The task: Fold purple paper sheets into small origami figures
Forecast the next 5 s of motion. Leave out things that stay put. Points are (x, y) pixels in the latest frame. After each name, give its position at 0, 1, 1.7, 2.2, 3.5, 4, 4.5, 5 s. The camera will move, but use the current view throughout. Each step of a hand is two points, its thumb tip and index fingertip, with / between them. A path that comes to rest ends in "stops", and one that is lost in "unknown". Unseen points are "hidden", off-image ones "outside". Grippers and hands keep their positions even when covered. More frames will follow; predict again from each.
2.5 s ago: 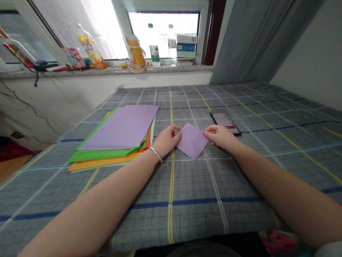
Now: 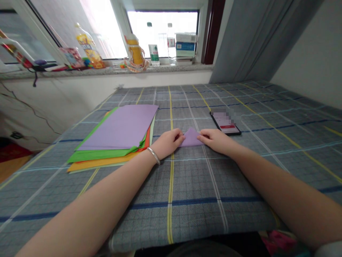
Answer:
left hand: (185, 137)/(180, 142) (175, 147)/(173, 147) (177, 144)/(171, 149) (170, 145)/(166, 150) (192, 142)/(194, 132) (194, 142)/(194, 133) (196, 143)/(194, 133) (189, 145)/(193, 133)
right hand: (197, 137)/(201, 143) (195, 136)/(197, 137) (195, 137)/(198, 137) (196, 137)/(198, 137) (197, 138)/(202, 137) (203, 141)/(212, 145) (198, 145)/(212, 147) (204, 145)/(213, 146)

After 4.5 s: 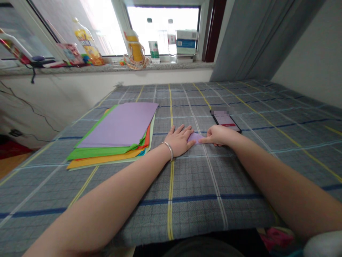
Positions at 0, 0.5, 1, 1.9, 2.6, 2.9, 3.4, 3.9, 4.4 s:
small folded purple origami paper: (194, 138) (194, 138) (191, 138) (192, 137) (191, 133) (191, 131) (193, 132) (193, 130) (191, 128)
left hand: (196, 141)/(194, 131) (189, 143)/(193, 131) (176, 144)/(187, 135) (186, 145)/(189, 140) (190, 139)/(187, 138) (187, 133)/(188, 133) (189, 133)/(191, 133) (186, 131)/(188, 131) (182, 128)/(184, 129)
right hand: (198, 142)/(212, 145) (204, 143)/(213, 144) (209, 143)/(214, 142) (201, 143)/(197, 143) (193, 137)/(194, 138) (194, 133)/(193, 132) (195, 134)/(193, 136) (195, 133)/(194, 134) (199, 130)/(198, 131)

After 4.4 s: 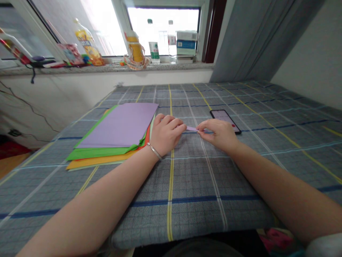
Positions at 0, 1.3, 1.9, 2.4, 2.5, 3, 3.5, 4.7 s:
small folded purple origami paper: (191, 129) (191, 132) (193, 129) (194, 128) (196, 130) (189, 126) (180, 126) (188, 126)
left hand: (182, 129)/(184, 130) (188, 134)/(186, 135) (182, 130)/(180, 132) (186, 134)/(191, 124) (189, 135)/(195, 129) (179, 127)/(183, 124) (175, 121)/(168, 106) (192, 131)/(187, 113)
right hand: (199, 131)/(198, 132) (195, 135)/(196, 137) (204, 130)/(204, 131) (202, 130)/(202, 132) (199, 133)/(199, 135) (202, 131)/(202, 132) (197, 137)/(198, 137) (192, 138)/(190, 124)

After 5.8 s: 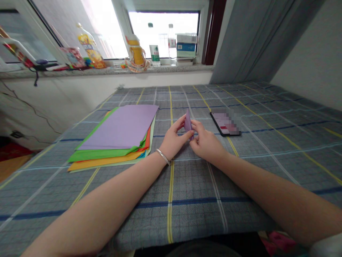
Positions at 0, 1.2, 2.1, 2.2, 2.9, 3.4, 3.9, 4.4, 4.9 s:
small folded purple origami paper: (188, 125) (191, 135) (190, 136) (190, 136) (193, 135) (192, 137) (192, 137) stops
left hand: (193, 133)/(188, 115) (184, 137)/(191, 122) (181, 136)/(190, 125) (182, 137)/(191, 126) (184, 135)/(187, 129) (182, 136)/(190, 129) (182, 138)/(190, 134) (187, 139)/(189, 136) (192, 141)/(191, 133)
right hand: (194, 140)/(189, 120) (194, 132)/(188, 122) (199, 134)/(188, 127) (199, 135)/(189, 127) (199, 131)/(191, 127) (200, 132)/(191, 128) (199, 136)/(191, 134) (194, 137)/(193, 133) (192, 146)/(193, 134)

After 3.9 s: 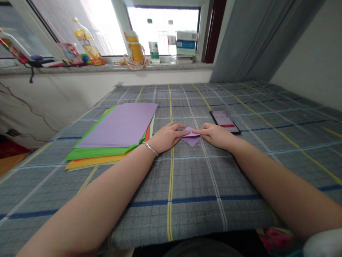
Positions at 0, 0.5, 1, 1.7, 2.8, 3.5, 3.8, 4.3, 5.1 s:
small folded purple origami paper: (191, 136) (191, 136) (193, 137) (193, 135) (188, 123) (190, 124) (189, 123) (187, 129) (190, 130)
left hand: (181, 136)/(190, 133) (186, 137)/(189, 134) (191, 139)/(191, 131) (192, 140)/(185, 137) (191, 132)/(189, 127) (188, 126)/(188, 128) (189, 127)/(190, 124) (181, 121)/(184, 124) (184, 129)/(182, 130)
right hand: (199, 134)/(191, 132) (194, 136)/(192, 132) (192, 144)/(193, 132) (190, 143)/(200, 140) (190, 136)/(191, 131) (193, 135)/(198, 135) (194, 131)/(195, 133) (192, 131)/(200, 135) (198, 130)/(199, 133)

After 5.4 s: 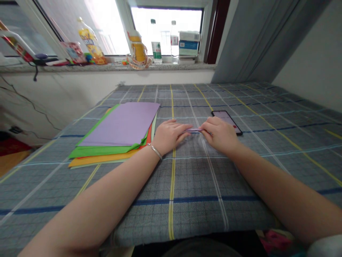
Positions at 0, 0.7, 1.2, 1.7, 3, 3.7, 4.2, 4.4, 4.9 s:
left hand: (189, 133)/(191, 128) (184, 124)/(186, 125) (189, 125)/(187, 134) (190, 131)/(187, 134) (188, 130)/(188, 131) (194, 131)/(192, 132) (194, 130)/(194, 131) (194, 129)/(194, 130) (189, 123)/(189, 125)
right hand: (200, 130)/(201, 133) (206, 126)/(206, 130) (198, 128)/(202, 134) (201, 126)/(204, 136) (198, 129)/(197, 117) (196, 133)/(195, 132) (196, 132)/(196, 132) (197, 130)/(196, 131) (201, 124)/(201, 125)

